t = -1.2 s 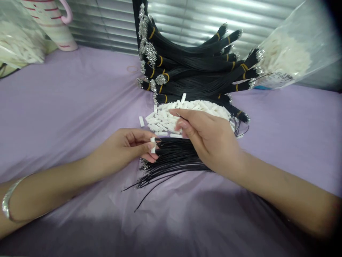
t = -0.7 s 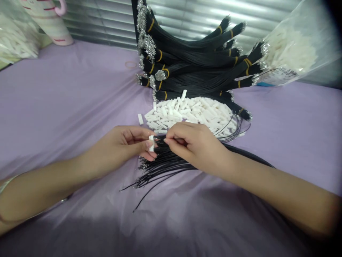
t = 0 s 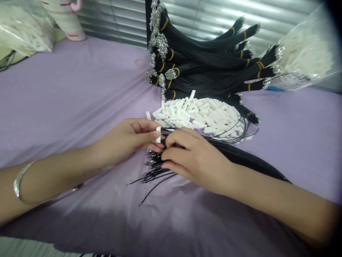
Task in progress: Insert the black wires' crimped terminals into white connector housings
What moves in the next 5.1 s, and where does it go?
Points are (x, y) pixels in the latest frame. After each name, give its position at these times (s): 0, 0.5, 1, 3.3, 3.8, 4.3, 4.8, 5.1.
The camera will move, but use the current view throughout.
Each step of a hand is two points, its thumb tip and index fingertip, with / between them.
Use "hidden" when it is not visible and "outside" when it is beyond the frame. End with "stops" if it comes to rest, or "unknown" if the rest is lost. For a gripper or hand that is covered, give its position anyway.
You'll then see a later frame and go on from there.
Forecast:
white connector housing: hidden hidden hidden hidden hidden hidden (170, 110) (167, 119)
black wire with crimped terminals: (206, 153) (212, 138) (213, 140) hidden hidden hidden hidden hidden
right hand: (166, 157)/(164, 154) (176, 141)/(177, 144) (178, 141)/(180, 144) (248, 139)/(241, 140) (224, 138)/(226, 140) (249, 126)/(248, 140) (183, 149)/(183, 150) (172, 148)/(170, 149)

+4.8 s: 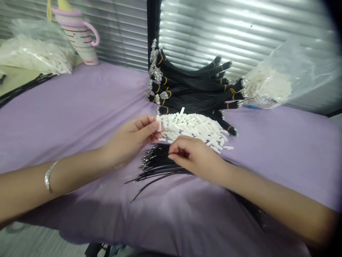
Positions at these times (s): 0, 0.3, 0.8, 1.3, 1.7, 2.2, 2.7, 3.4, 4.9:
white connector housing: (159, 125) (158, 131) (154, 128) (156, 131) (155, 132) (154, 132) (154, 131) (157, 133) (159, 142)
left hand: (163, 125)/(164, 132) (161, 131)/(163, 132) (156, 127)/(160, 128) (156, 130)/(161, 125) (158, 130)/(159, 126) (157, 132)/(160, 128) (156, 132)/(158, 127) (158, 134)/(160, 128) (163, 143)/(162, 138)
right hand: (170, 154)/(170, 156) (163, 154)/(161, 155) (161, 153)/(161, 154) (160, 154)/(160, 159) (160, 158)/(159, 158) (156, 164)/(155, 165) (158, 154)/(157, 152) (164, 148)/(163, 147) (168, 151)/(167, 154)

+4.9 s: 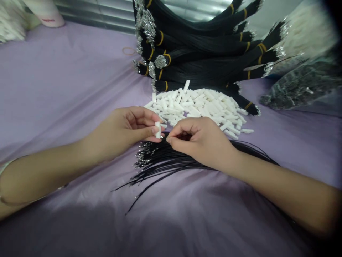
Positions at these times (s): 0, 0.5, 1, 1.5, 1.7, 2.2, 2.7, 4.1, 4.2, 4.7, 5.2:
white connector housing: (158, 130) (158, 128) (159, 137) (161, 131) (158, 123) (157, 120) (157, 121) (157, 133) stops
black wire with crimped terminals: (230, 141) (238, 140) (238, 142) (241, 142) (232, 135) (225, 138) (232, 138) (232, 142) (232, 142) (233, 141) (236, 141)
black wire with crimped terminals: hidden hidden hidden hidden hidden (226, 162) (233, 155) (234, 144) (235, 144) (236, 142) (246, 145)
left hand: (163, 131)/(162, 124) (163, 132)/(165, 121) (164, 141)/(165, 138) (164, 138)/(167, 134) (162, 128)/(166, 121) (161, 124)/(163, 115) (162, 124)/(163, 117) (162, 137)/(165, 129) (163, 138)/(166, 130) (164, 136)/(166, 130) (163, 132)/(163, 126)
right hand: (171, 141)/(169, 145) (169, 138)/(168, 140) (167, 143)/(167, 146) (169, 139)/(167, 142) (175, 134)/(172, 130) (163, 157)/(161, 159) (164, 149)/(161, 151) (179, 131)/(179, 137) (177, 132)/(177, 138) (176, 127)/(175, 132) (183, 127)/(181, 132)

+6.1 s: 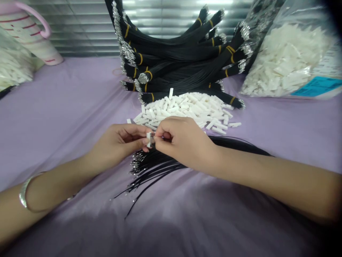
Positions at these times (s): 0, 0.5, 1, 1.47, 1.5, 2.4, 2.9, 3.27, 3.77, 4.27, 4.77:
white connector housing: (149, 140) (146, 132) (146, 134) (145, 134) (145, 134) (146, 137) (147, 139) (147, 134) (147, 132) (147, 129) (147, 126)
black wire with crimped terminals: (214, 137) hidden hidden hidden hidden hidden hidden hidden hidden hidden (217, 121)
black wire with crimped terminals: (214, 140) hidden hidden hidden hidden hidden hidden hidden hidden hidden (216, 124)
black wire with crimped terminals: hidden hidden hidden (208, 144) (209, 144) (214, 138) (212, 138) (219, 134) (218, 132) (217, 130) (216, 128)
left hand: (153, 142)/(158, 134) (149, 134)/(150, 129) (149, 135)/(150, 130) (148, 136)/(150, 130) (148, 136)/(151, 131) (150, 138)/(154, 134) (152, 141)/(156, 138) (149, 137)/(154, 131) (163, 175)/(177, 151) (153, 160)/(169, 142) (150, 132)/(151, 130)
right hand: (159, 139)/(162, 143) (151, 147)/(151, 146) (150, 152)/(150, 152) (153, 147)/(150, 148) (153, 146)/(149, 147) (162, 135)/(161, 141) (158, 135)/(157, 141) (158, 140)/(158, 125) unknown

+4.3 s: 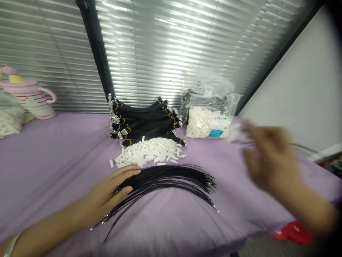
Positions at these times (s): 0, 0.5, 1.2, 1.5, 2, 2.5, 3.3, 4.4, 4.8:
black wire with crimped terminals: hidden (167, 157) (163, 159) (157, 161) (156, 162) (161, 160) (164, 161) stops
black wire with crimped terminals: hidden (167, 158) (164, 161) (158, 162) (156, 163) hidden hidden (164, 162) (164, 162)
black wire with crimped terminals: (167, 162) (167, 160) (164, 162) (158, 164) (156, 164) hidden hidden hidden (164, 163)
black wire with crimped terminals: hidden hidden hidden hidden (161, 177) (164, 169) (168, 169) (171, 167) (168, 166)
left hand: (130, 187)/(141, 173) (128, 168)/(129, 167) (132, 166)/(133, 166) (132, 165)/(131, 167) (131, 165)/(132, 166) (133, 166)/(136, 165) stops
right hand: (239, 148)/(234, 125) (141, 167)/(133, 156) (135, 186)/(135, 188) (128, 189)/(129, 192) (128, 190)/(128, 194) (141, 171)/(141, 175) (144, 170)/(144, 174) (144, 173)/(144, 176) (140, 172)/(141, 175)

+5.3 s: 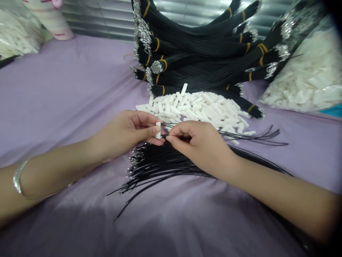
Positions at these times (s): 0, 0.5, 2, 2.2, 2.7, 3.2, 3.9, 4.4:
black wire with crimped terminals: (224, 133) (224, 135) (224, 133) (225, 133) (219, 133) (217, 136) (218, 136) (221, 135)
black wire with crimped terminals: (232, 146) (232, 149) (230, 147) (231, 146) (225, 147) (227, 153) (232, 152) (231, 145)
right hand: (172, 138)/(172, 145) (174, 142)/(172, 146) (173, 139)/(172, 144) (173, 137)/(172, 144) (171, 136)/(171, 142) (170, 139)/(166, 137) (172, 138)/(168, 141) (172, 137)/(172, 142)

